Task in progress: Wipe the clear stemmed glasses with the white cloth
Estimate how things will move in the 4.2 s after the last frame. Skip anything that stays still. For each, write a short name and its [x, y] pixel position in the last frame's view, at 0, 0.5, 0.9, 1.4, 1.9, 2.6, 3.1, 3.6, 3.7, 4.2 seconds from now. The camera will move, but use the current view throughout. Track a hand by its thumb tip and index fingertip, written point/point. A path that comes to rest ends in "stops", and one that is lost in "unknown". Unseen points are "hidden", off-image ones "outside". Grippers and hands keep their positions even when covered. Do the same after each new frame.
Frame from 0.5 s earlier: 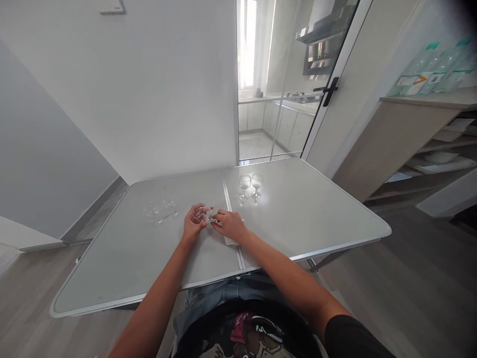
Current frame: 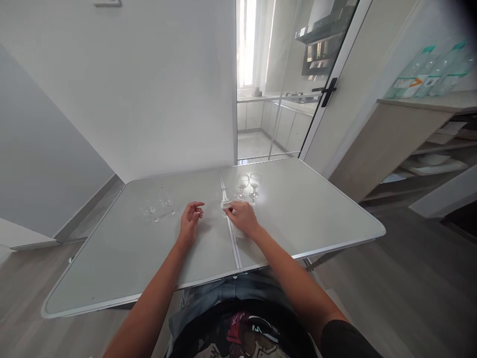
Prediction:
white cloth: [238, 229] [280, 212] [277, 207] [273, 206] [274, 207] [275, 209] [288, 208] [281, 212] [267, 211] [232, 202]
clear stemmed glass: [225, 201] [270, 189] [267, 186] [266, 185] [267, 186] [260, 188] stops
clear stemmed glass: [169, 206] [169, 206] [169, 206] [169, 206] [169, 206] [169, 206] [169, 207] [175, 203] [177, 199] [211, 209]
left hand: [196, 212]/[200, 204] [197, 208]/[204, 208] [197, 208]/[205, 209] [198, 208]/[205, 210] [198, 207]/[202, 212] [172, 217]/[166, 214] [180, 209]/[168, 209] [181, 202]/[174, 201] [186, 201]/[178, 199] [210, 214]/[205, 206]
right hand: [227, 209]/[226, 211] [271, 194]/[271, 198] [267, 191]/[267, 194] [266, 190]/[266, 192] [265, 190]/[266, 191] [265, 193]/[268, 190] [276, 191]/[284, 191] [286, 207]/[282, 206] [273, 207]/[271, 204] [237, 194]/[236, 192]

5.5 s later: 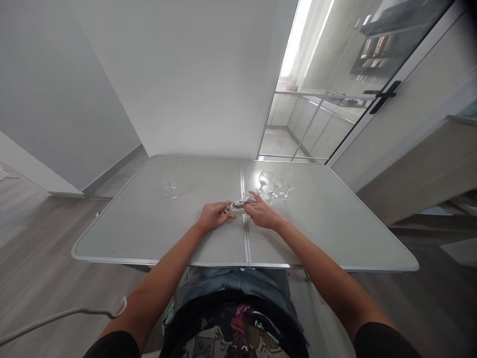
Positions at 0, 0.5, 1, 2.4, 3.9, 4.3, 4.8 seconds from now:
right hand: [251, 213]/[250, 216] [251, 212]/[251, 208] [253, 218]/[255, 222] [251, 205]/[253, 201] [249, 215]/[250, 217] [253, 214]/[251, 220] [255, 207]/[256, 201]

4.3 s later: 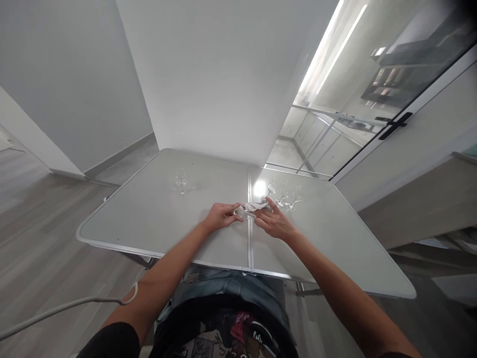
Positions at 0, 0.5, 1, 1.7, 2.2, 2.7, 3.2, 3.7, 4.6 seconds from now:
white cloth: [254, 208] [259, 210] [248, 197] [240, 189] [239, 194] [237, 196] [234, 198] [244, 195] [239, 194]
clear stemmed glass: [243, 211] [246, 210] [241, 204] [236, 199] [239, 202] [234, 196] [235, 201] [241, 201] [239, 202]
left hand: [243, 220]/[242, 205] [244, 220]/[242, 206] [240, 210]/[238, 208] [234, 202]/[231, 209] [238, 211]/[235, 212] [231, 199]/[229, 206] [235, 210]/[233, 214] [237, 205]/[233, 212] [237, 210]/[236, 213]
right hand: [260, 220]/[258, 226] [265, 214]/[266, 208] [257, 196]/[252, 194] [239, 209]/[239, 189] [245, 191]/[244, 199] unknown

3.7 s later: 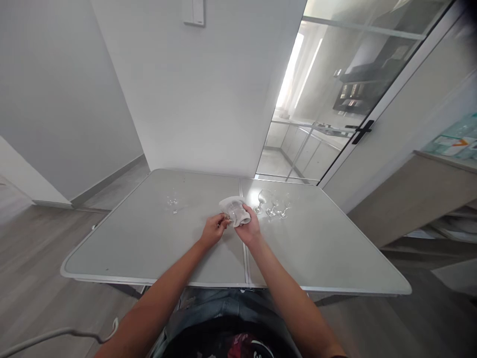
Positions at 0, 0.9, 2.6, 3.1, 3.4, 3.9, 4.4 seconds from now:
white cloth: [236, 209] [230, 208] [239, 210] [218, 210] [222, 209] [235, 203] [226, 216]
clear stemmed glass: [233, 215] [231, 216] [234, 216] [218, 215] [224, 215] [229, 210] [219, 212]
left hand: [229, 220]/[227, 226] [231, 224]/[229, 228] [233, 226]/[230, 231] [222, 216]/[220, 220] [229, 223]/[225, 227] [227, 215]/[227, 217] [224, 212]/[220, 209]
right hand: [242, 205]/[238, 206] [232, 202]/[233, 209] [241, 202]/[242, 206] [220, 226]/[212, 213] [225, 211]/[228, 217] [239, 201]/[241, 206] [227, 217]/[222, 216]

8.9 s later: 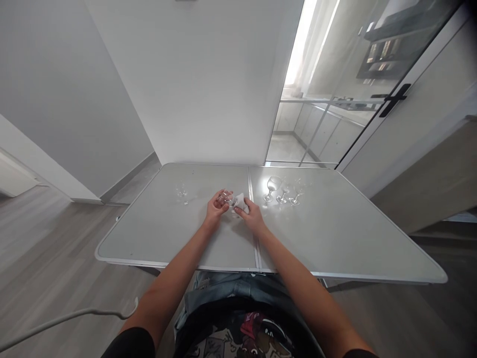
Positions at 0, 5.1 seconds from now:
right hand: [236, 208]/[237, 207] [246, 203]/[244, 206]

